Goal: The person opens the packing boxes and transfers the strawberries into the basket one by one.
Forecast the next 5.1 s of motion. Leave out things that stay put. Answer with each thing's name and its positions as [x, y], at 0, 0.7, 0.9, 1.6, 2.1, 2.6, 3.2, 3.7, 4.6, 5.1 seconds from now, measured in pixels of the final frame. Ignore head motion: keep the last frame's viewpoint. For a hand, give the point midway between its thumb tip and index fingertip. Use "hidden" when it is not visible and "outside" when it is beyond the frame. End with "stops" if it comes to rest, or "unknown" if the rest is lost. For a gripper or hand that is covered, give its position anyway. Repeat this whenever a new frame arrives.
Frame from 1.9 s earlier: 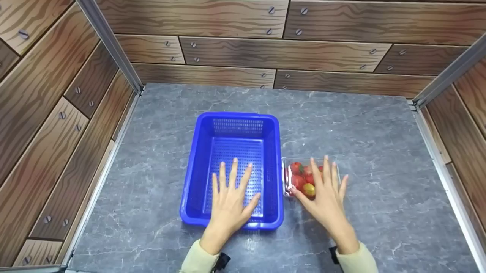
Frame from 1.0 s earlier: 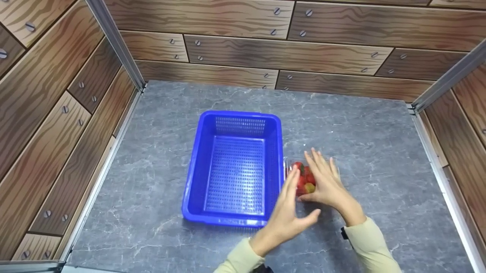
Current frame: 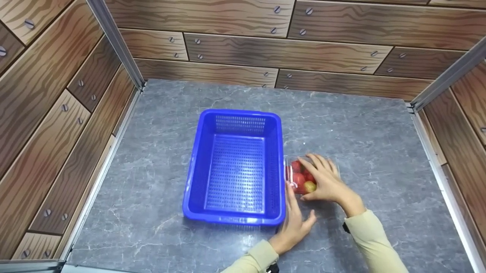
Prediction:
left hand: [305, 199] [300, 190] [300, 189] [300, 188] [302, 189] [302, 188] [303, 187] [302, 187] [303, 188] [304, 191]
right hand: [306, 180] [312, 182] [310, 182] [309, 182] [310, 182] [310, 181] [310, 181] [310, 181] [321, 155] [332, 136]

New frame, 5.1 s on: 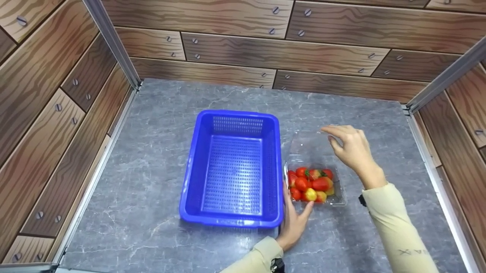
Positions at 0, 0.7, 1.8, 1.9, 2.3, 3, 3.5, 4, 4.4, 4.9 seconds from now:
left hand: [302, 192] [302, 193] [302, 195] [303, 197] [306, 218] [302, 234] [206, 179] [194, 179] stops
right hand: [329, 138] [325, 134] [327, 132] [327, 130] [322, 131] [319, 144] [315, 170] [308, 183] stops

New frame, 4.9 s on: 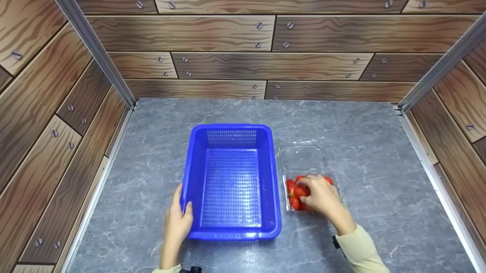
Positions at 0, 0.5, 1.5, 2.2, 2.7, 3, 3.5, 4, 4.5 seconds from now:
small red strawberry: [301, 191] [301, 185] [251, 191] [245, 207] [246, 216] stops
right hand: [304, 194] [304, 187] [256, 194] [251, 210] [256, 217] [256, 219] [253, 218] [261, 194] [300, 183]

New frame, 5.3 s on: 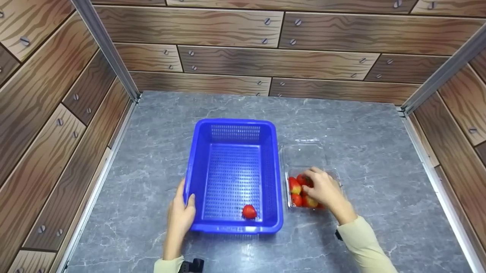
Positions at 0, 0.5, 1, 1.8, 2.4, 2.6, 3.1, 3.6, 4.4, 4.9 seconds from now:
small red strawberry: [302, 179] [303, 180] [302, 180] [291, 164] [263, 163] [257, 165] [239, 166] [224, 169] [221, 186] [222, 186]
right hand: [307, 184] [306, 184] [306, 184] [295, 169] [269, 167] [263, 169] [245, 171] [232, 173] [230, 187] [229, 180]

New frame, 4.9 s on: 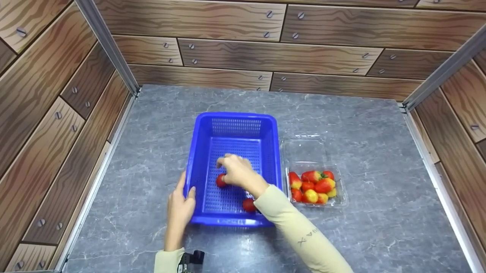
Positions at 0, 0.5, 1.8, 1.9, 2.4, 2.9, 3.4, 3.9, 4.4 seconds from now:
long red and yellow strawberry: [311, 176] [311, 176] [311, 176] [311, 176] [306, 177] [306, 177] [306, 179] [308, 171] [301, 163]
right hand: [229, 175] [241, 161] [317, 177] [317, 179] [314, 180] [313, 181] [306, 182] [309, 175] [301, 166]

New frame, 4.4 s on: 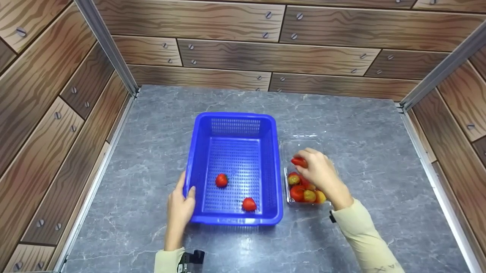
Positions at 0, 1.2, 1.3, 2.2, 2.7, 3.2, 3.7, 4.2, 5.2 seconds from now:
long red and yellow strawberry: [300, 162] [249, 177] stops
right hand: [300, 166] [252, 181] [252, 182] [252, 186] [249, 188] [248, 184] [257, 170] [285, 162] [298, 182]

